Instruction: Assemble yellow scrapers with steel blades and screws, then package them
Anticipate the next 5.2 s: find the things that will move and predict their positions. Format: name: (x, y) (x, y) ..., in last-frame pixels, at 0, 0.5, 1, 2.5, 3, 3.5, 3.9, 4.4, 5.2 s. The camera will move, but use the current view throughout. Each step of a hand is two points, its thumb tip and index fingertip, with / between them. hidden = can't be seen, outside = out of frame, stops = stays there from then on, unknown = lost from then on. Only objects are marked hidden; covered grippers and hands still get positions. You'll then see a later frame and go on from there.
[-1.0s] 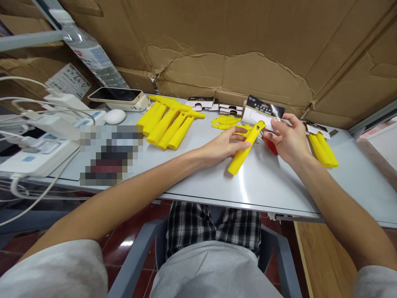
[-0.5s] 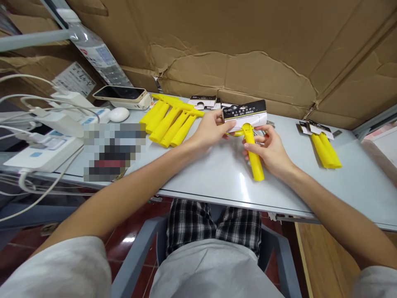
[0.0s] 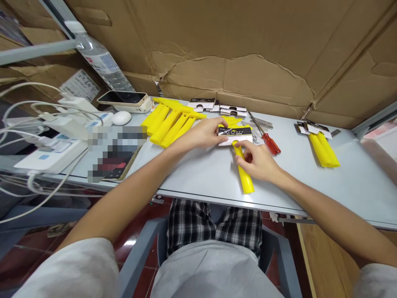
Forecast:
yellow scraper: (243, 167) (240, 166) (240, 166) (304, 147) (340, 141) (338, 147) (337, 152) stops
black and white packaging card: (236, 136) (232, 138) (233, 138) (305, 115) (328, 122) (330, 125) (331, 128) stops
yellow scraper handle: (165, 125) (165, 125) (165, 125) (165, 125) (165, 125) (165, 125) (165, 125) (166, 127) (189, 124)
left hand: (226, 139)/(226, 129) (219, 128)/(221, 124) (215, 166)/(213, 150) unknown
right hand: (237, 158)/(234, 149) (242, 150)/(240, 151) (248, 168)/(248, 152) (301, 127)/(306, 119) (333, 129)/(334, 125) unknown

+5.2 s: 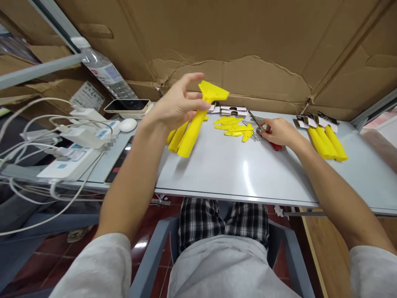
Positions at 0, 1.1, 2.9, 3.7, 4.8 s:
yellow scraper handle: (195, 126) (238, 153) (233, 148) (234, 148) (235, 155)
steel blade: hidden hidden hidden (256, 121) (248, 125)
left hand: (206, 108)/(203, 78) (242, 129)/(241, 127) (234, 124)/(235, 124) (235, 124)/(236, 125) (240, 127)/(241, 128)
right hand: (261, 133)/(260, 125) (274, 130)/(272, 123) unknown

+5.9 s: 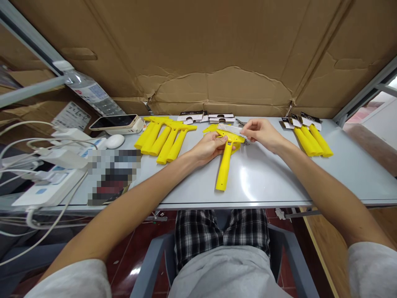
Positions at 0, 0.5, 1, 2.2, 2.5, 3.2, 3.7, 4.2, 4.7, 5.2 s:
yellow scraper handle: (225, 164) (224, 164) (224, 162) (228, 165) (228, 165) (229, 166) (226, 167) (225, 167) (215, 167) (216, 166)
steel blade: (231, 129) (230, 132) (247, 121) (227, 130) (227, 131) stops
left hand: (232, 137)/(232, 138) (232, 136)/(233, 136) (231, 135)/(231, 136) (233, 133)/(233, 135) (233, 133)/(233, 135) (234, 136)/(234, 136) (233, 137)/(233, 136) (231, 136)/(233, 136) (223, 134)/(223, 135) (222, 133)/(220, 135)
right hand: (236, 131)/(244, 132) (234, 137)/(239, 134) (241, 129)/(243, 127) (233, 131)/(238, 131) (233, 132)/(237, 133) (231, 135)/(237, 135) (232, 136)/(236, 135) (234, 135)/(235, 135) (234, 132)/(232, 133) (232, 139)/(232, 143)

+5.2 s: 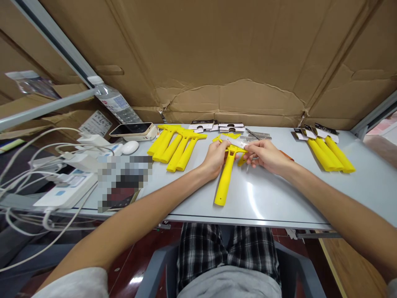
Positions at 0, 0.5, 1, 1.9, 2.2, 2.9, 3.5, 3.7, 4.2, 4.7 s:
yellow scraper handle: (225, 176) (229, 177) (233, 176) (240, 166) (240, 166) (240, 168) (240, 168) (241, 168) (241, 177) (245, 174)
steel blade: (234, 142) (234, 142) (237, 141) (247, 135) (247, 135) (246, 135) (245, 134) (245, 134) (242, 142) (241, 142)
yellow clamp plate: hidden hidden hidden hidden (228, 140) (230, 153) (231, 165) stops
left hand: (232, 143)/(230, 144) (235, 145)/(234, 145) (236, 143)/(236, 143) (229, 152)/(232, 151) (222, 145)/(227, 144) (238, 162)/(239, 157) (222, 151)/(227, 153) (225, 148)/(228, 148) (236, 138)/(231, 143) (232, 142)/(230, 137)
right hand: (242, 149)/(242, 153) (244, 149)/(243, 150) (245, 148)/(247, 149) (254, 141)/(255, 142) (254, 141)/(256, 142) (254, 141)/(255, 143) (254, 141)/(255, 142) (254, 141)/(254, 142) (248, 146)/(249, 147) (251, 144)/(249, 140)

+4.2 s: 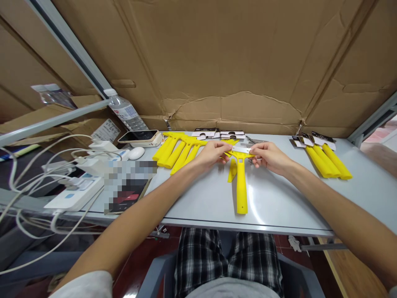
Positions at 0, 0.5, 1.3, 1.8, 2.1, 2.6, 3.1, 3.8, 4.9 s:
yellow scraper handle: (241, 182) (245, 180) (253, 172) (253, 173) (253, 173) (252, 174) (250, 177) stops
steel blade: (242, 149) (242, 149) (250, 141) (249, 142) (248, 142) (247, 142) (247, 145) hidden hidden
yellow clamp plate: (232, 171) (232, 171) (233, 171) (232, 172) (231, 175) (229, 175) (229, 143) (240, 148) (240, 148)
left hand: (236, 145)/(232, 150) (233, 148)/(231, 144) (239, 171)/(236, 166) (231, 176)/(228, 172) (226, 179)/(228, 177) (222, 177)/(220, 173) (221, 144)/(227, 145) (234, 145)/(224, 140) (232, 148)/(227, 145)
right hand: (247, 153)/(249, 154) (251, 150)/(249, 147) (260, 144)/(260, 139) (259, 144)/(259, 139) (258, 143)/(258, 140) (258, 143)/(258, 140) (255, 146)/(255, 143) stops

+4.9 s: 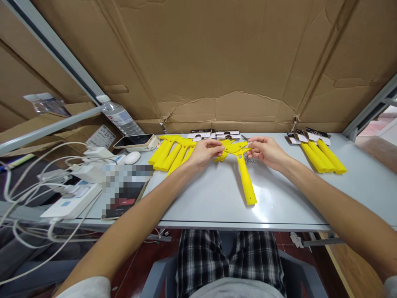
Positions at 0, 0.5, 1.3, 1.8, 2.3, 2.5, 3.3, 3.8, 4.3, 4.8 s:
left hand: (227, 148)/(222, 145) (227, 145)/(221, 143) (228, 151)/(222, 145) (227, 150)/(222, 143) (229, 147)/(229, 151) stops
right hand: (248, 145)/(247, 143) (248, 145)/(247, 142) (248, 144)/(246, 142) (246, 146)/(246, 144) (247, 146)/(248, 142) (247, 147)/(248, 143) (246, 147)/(246, 143) (248, 145)/(246, 143) (256, 162)/(253, 162) (259, 158)/(257, 159)

